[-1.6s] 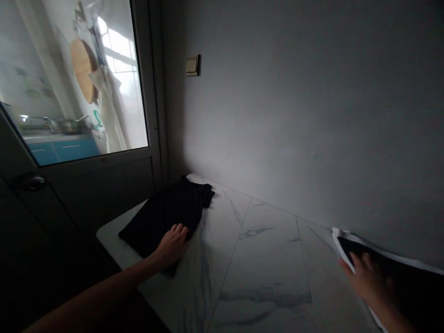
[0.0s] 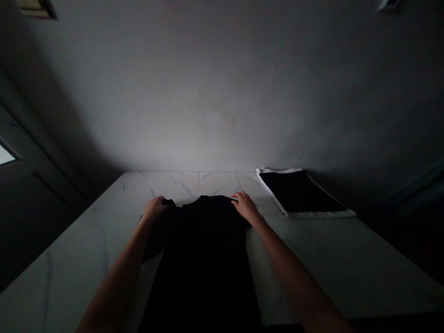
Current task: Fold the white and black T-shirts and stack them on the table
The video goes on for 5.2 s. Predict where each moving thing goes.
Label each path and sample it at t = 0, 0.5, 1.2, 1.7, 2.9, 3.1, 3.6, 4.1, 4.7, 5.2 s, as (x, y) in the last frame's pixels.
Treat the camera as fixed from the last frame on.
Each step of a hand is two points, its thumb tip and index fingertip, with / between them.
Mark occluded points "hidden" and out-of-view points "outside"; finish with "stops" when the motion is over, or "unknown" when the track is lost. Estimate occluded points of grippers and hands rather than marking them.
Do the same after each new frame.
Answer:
navy-black short-sleeved T-shirt: (205, 264) (204, 256) (224, 193) (224, 184) (224, 198) (225, 201) (226, 205) (226, 202) (222, 205) (227, 198)
right hand: (235, 202)/(233, 198) (215, 200)/(213, 198) (289, 100)/(292, 104) (250, 160)/(250, 165) (236, 179)/(231, 178) (232, 183)/(230, 180) (227, 188)/(229, 186) (234, 180)/(233, 181) (241, 166)/(242, 170) (236, 175)/(237, 177)

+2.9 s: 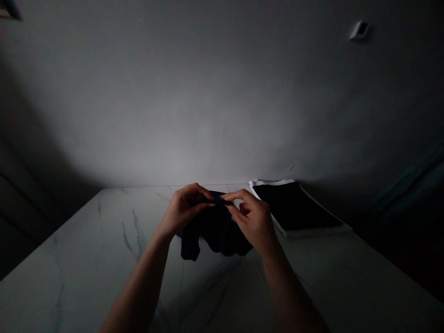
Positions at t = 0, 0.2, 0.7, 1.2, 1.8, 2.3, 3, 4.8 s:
navy-black short-sleeved T-shirt: (215, 227) (216, 230) (219, 234) (217, 230) (213, 232) (219, 225) (201, 188) (201, 302)
left hand: (214, 206)/(208, 201) (218, 208)/(212, 204) (217, 209)/(217, 210) (219, 213)/(215, 204) (217, 206)/(219, 207) (224, 211)/(219, 204) (159, 154)/(156, 160) (154, 188)/(156, 188)
right hand: (229, 204)/(224, 203) (224, 208)/(222, 205) (218, 214)/(221, 212) (227, 206)/(226, 206) (234, 186)/(235, 190) (229, 199)/(230, 200) (262, 141)/(261, 147) (268, 178)/(265, 182)

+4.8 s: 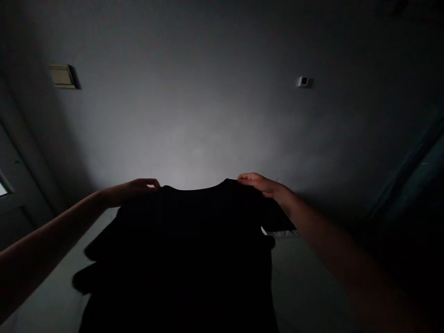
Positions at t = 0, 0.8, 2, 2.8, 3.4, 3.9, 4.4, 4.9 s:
navy-black short-sleeved T-shirt: (187, 264) (197, 251) (193, 255) (198, 253) (197, 252) (198, 253) (197, 258) (197, 262)
left hand: (160, 192)/(160, 193) (176, 204)/(175, 205) (175, 253)/(181, 239) (127, 322)/(141, 306) (128, 312)/(135, 309) (115, 317)/(122, 315) (135, 302)/(135, 309) (178, 252)/(174, 237)
right hand: (235, 183)/(236, 186) (218, 201)/(218, 203) (203, 253)/(203, 238) (266, 302)/(256, 284) (262, 291)/(253, 286) (275, 294)/(267, 291) (262, 287)/(255, 287) (222, 244)/(228, 231)

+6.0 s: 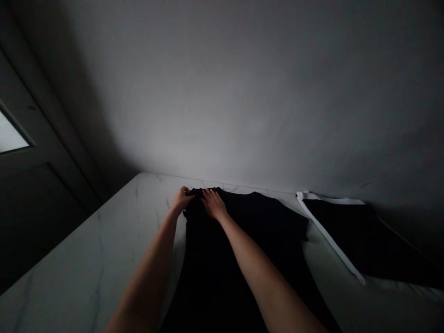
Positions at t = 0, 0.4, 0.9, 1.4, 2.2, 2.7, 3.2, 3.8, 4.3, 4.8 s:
navy-black short-sleeved T-shirt: (239, 264) (239, 268) (231, 269) (241, 271) (239, 269) (244, 289) (241, 292) (243, 295) (263, 294) (260, 294)
left hand: (192, 196)/(190, 193) (172, 195)/(174, 189) (174, 193)/(177, 192) (260, 213)/(263, 205) unknown
right hand: (200, 200)/(202, 191) (199, 201)/(199, 191) (238, 200)/(235, 192) (305, 215)/(304, 212) (279, 214)/(274, 204) (214, 223)/(211, 210) (181, 207)/(185, 203) (191, 195)/(189, 192) (242, 197)/(240, 194) (241, 199)/(238, 197)

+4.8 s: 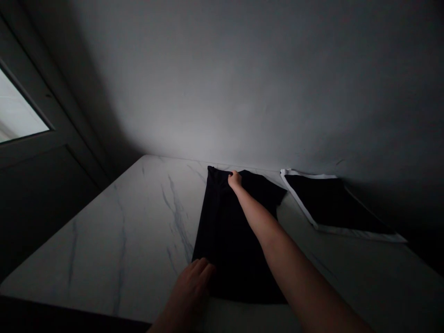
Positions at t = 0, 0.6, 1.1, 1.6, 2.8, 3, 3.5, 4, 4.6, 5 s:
navy-black short-sleeved T-shirt: (239, 236) (235, 227) (235, 224) (236, 225) (233, 236) (232, 233) (232, 231) (234, 231) (240, 232) (240, 232)
left hand: (201, 283)/(216, 279) (210, 166)/(211, 164) (212, 166)/(212, 166) (212, 166)/(213, 166) (220, 178)/(219, 169) (219, 178)/(219, 170) (218, 177)/(218, 169) (220, 178)/(220, 171) stops

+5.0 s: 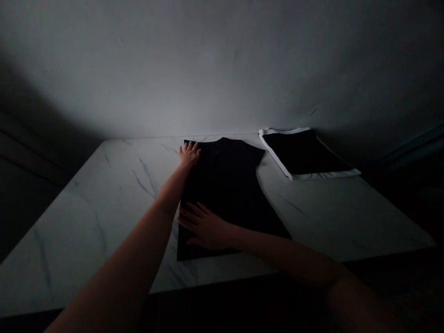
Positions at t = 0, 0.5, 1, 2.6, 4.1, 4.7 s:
navy-black short-sleeved T-shirt: (223, 198) (223, 198) (220, 203) (210, 204) (209, 203) (211, 201)
left hand: (200, 149)/(197, 143) (201, 205)/(201, 185) (259, 182)/(258, 180) (213, 141)/(209, 141) (205, 149)/(202, 146) (204, 148)/(203, 146)
right hand: (185, 245)/(176, 223) (219, 222)/(212, 221) (267, 212)/(267, 206) (229, 201)/(225, 192) (221, 151)/(217, 148) (221, 163)/(218, 163)

